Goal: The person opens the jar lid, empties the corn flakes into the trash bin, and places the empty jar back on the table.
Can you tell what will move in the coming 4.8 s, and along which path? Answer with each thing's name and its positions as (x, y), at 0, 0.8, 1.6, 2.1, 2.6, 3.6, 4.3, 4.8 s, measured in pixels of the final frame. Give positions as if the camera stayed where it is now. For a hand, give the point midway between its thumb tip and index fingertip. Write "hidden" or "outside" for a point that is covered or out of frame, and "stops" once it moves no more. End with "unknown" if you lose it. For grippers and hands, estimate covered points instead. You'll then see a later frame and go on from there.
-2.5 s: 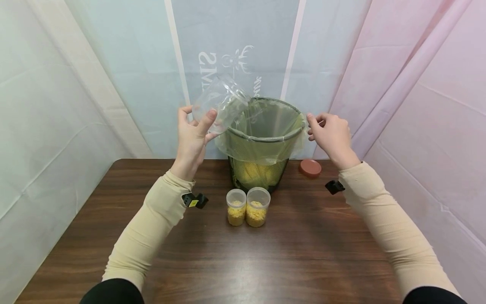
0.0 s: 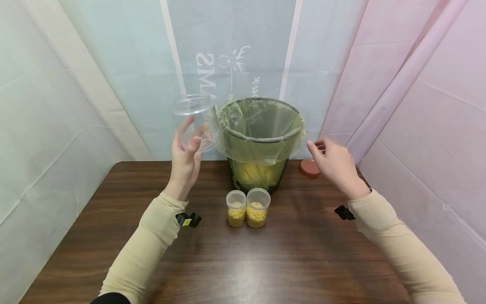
empty clear jar: (197, 123) (186, 133) (189, 144) (187, 153) (184, 163) (178, 170) (176, 168) (174, 165)
left hand: (196, 126) (192, 130) (196, 145) (192, 154) (189, 164) (181, 172) (179, 169) (176, 168)
right hand: (316, 144) (312, 158) (302, 174) (302, 182) (303, 186) (313, 196) (320, 198) (325, 200)

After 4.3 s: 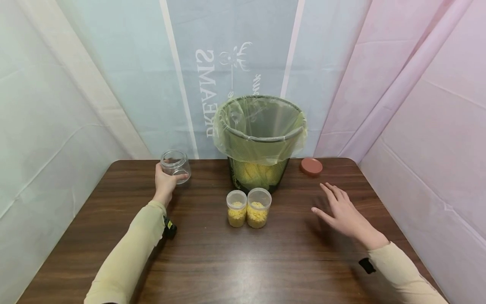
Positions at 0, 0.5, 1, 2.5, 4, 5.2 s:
left hand: (178, 169) (175, 167) (172, 165) (167, 164) (183, 174) (214, 186)

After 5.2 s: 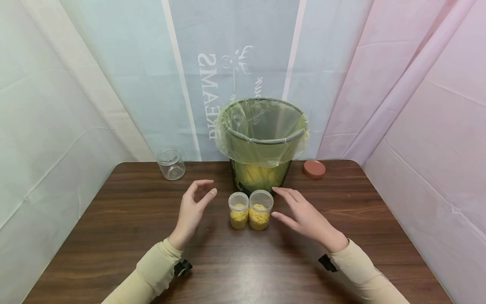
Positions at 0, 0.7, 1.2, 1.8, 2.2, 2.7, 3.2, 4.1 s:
larger lidded plastic jar of corn flakes: (260, 210) (260, 210) (260, 210) (264, 208) (267, 208) (271, 205) stops
left hand: (216, 188) (221, 190) (225, 190) (229, 190) (240, 191) (254, 201) (266, 209) (271, 213)
right hand: (278, 203) (265, 204) (263, 204) (269, 201) (273, 200) (280, 198) (284, 194) (285, 194)

